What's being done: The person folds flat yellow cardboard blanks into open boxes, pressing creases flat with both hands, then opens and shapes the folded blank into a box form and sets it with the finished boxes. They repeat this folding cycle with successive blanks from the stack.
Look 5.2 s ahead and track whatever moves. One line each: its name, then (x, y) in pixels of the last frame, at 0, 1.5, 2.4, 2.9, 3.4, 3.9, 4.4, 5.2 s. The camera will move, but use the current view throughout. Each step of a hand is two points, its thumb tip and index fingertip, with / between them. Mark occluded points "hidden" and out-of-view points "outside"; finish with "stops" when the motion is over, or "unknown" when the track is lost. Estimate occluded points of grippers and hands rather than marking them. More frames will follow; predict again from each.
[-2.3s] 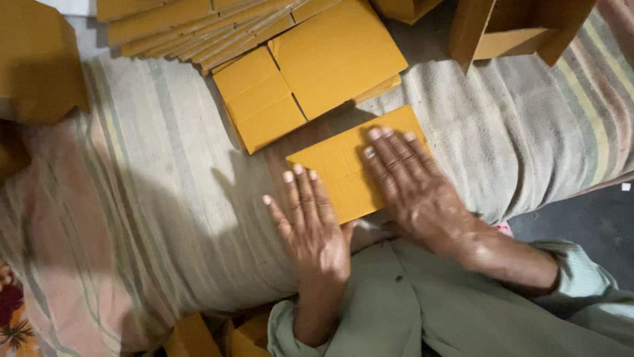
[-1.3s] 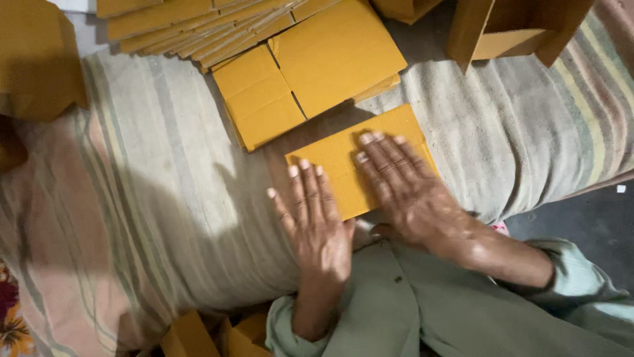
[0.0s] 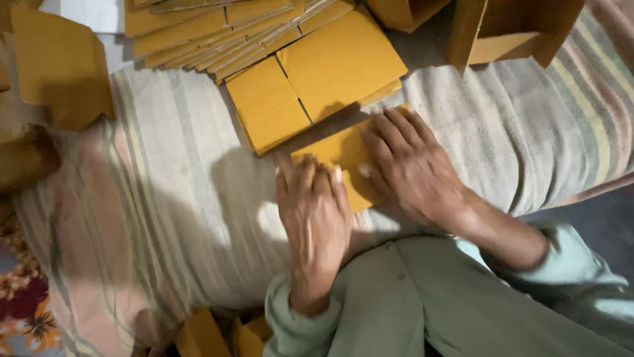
left hand: (335, 178)/(327, 171) (347, 156)/(336, 134) (344, 149)/(335, 142) (340, 148)/(329, 143) (338, 156)/(324, 142) (341, 147)/(329, 140) (344, 161)/(332, 134) (346, 161)/(333, 132)
right hand: (366, 169)/(370, 129) (352, 158)/(354, 136) (351, 157)/(351, 136) (365, 144)/(368, 127) (367, 144)/(370, 126) (362, 142)/(370, 124) (348, 163)/(343, 130) (351, 157)/(348, 126)

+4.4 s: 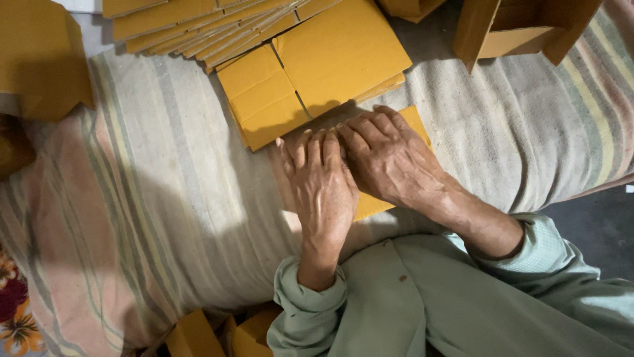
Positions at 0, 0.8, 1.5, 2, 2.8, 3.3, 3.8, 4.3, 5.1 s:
left hand: (343, 159)/(331, 131) (346, 158)/(332, 128) (345, 160)/(332, 128) (347, 162)/(333, 127) (334, 149)/(328, 137) (338, 146)/(327, 135) (325, 153)/(322, 127) (333, 147)/(324, 132) (328, 145)/(316, 126)
right hand: (348, 161)/(343, 126) (351, 154)/(349, 122) (349, 159)/(347, 123) (350, 156)/(348, 120) (370, 143)/(369, 122) (360, 151)/(366, 118) (371, 135)/(369, 109) (361, 138)/(366, 111) (372, 144)/(366, 104)

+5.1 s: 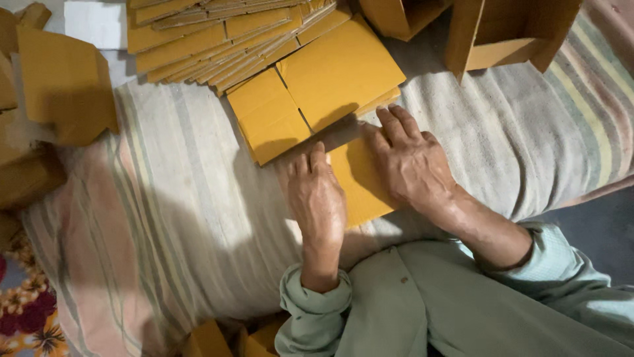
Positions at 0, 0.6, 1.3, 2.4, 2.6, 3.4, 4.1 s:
left hand: (330, 157)/(319, 140) (344, 178)/(325, 154) (352, 182)/(332, 154) (356, 207)/(341, 165) (357, 226)/(313, 178) (377, 213)/(317, 175) (331, 177)/(308, 147)
right hand: (372, 155)/(365, 118) (372, 156)/(374, 122) (362, 181)/(362, 143) (372, 202)/(356, 163) (398, 185)/(384, 145) (375, 221)/(388, 147) (386, 157)/(382, 124)

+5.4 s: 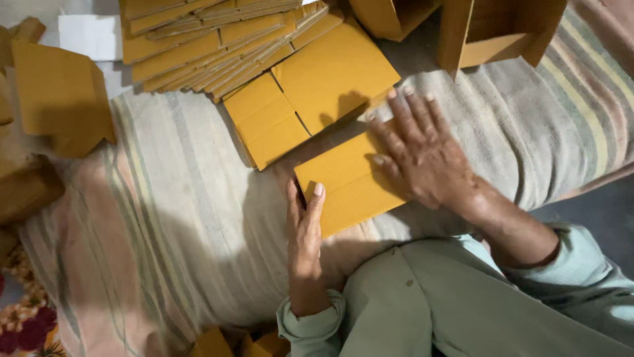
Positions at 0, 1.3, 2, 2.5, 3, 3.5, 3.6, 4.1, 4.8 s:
left hand: (316, 189)/(303, 172) (306, 182)/(286, 159) (308, 176)/(286, 153) (306, 175)/(289, 153) (305, 170)/(290, 152) (315, 166)/(305, 158) (333, 157)/(323, 152) (338, 164)/(322, 148) (339, 164)/(318, 147)
right hand: (371, 156)/(369, 111) (351, 163)/(346, 120) (366, 148)/(367, 104) (378, 139)/(381, 96) (376, 139)/(378, 103) (360, 144)/(369, 122) (354, 157)/(363, 139) (355, 157)/(360, 130) (362, 158)/(361, 125)

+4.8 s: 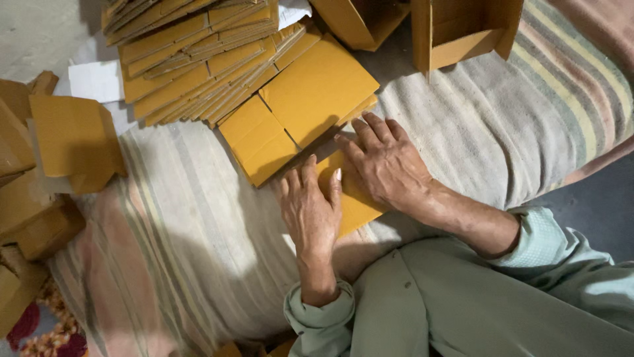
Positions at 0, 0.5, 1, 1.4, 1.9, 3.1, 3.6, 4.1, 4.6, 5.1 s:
small yellow cardboard box: (350, 186) (350, 185) (352, 185) (351, 185) (351, 181) (349, 180) (349, 184) (349, 182) (359, 197) (337, 167)
left hand: (331, 174)/(310, 159) (318, 185)/(309, 155) (332, 183)/(306, 159) (316, 193)/(305, 161) (330, 191)/(304, 165) (362, 213)/(319, 173) (326, 202)/(305, 176) (309, 202)/(275, 183) (322, 216)/(292, 202) (331, 223)/(250, 184)
right hand: (353, 165)/(348, 134) (356, 160)/(346, 126) (360, 163)/(348, 133) (353, 169)/(345, 133) (347, 192)/(348, 146) (355, 231)/(332, 159) (364, 175)/(374, 117) (372, 166)/(389, 114) (385, 168)/(389, 132) (395, 191)/(369, 125)

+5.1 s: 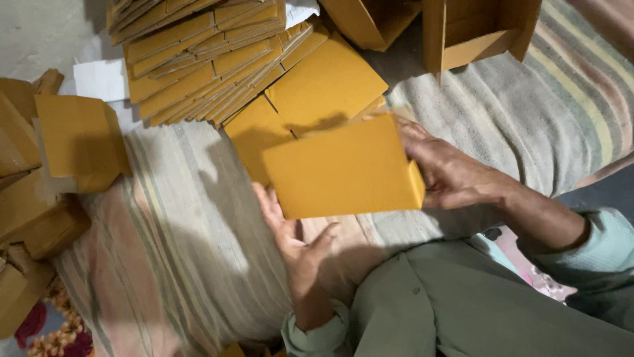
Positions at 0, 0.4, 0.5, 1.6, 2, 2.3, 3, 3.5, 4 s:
small yellow cardboard box: (344, 171) (357, 192) (358, 200) (366, 186) (373, 183) (368, 192) stops
left hand: (338, 228)/(256, 187) (338, 234)/(303, 206) (342, 240)/(320, 214) (321, 195)/(314, 172) (304, 207)/(305, 176) (329, 214)/(312, 188) (355, 205)/(313, 188) (375, 172)/(356, 148) (379, 158)/(367, 160)
right hand: (403, 194)/(378, 128) (404, 234)/(379, 181) (408, 248)/(390, 194) (388, 167)/(381, 138) (318, 217)/(309, 175) (365, 171)/(373, 124) (366, 176)/(365, 134) (391, 157)/(389, 125) (389, 156)/(387, 126)

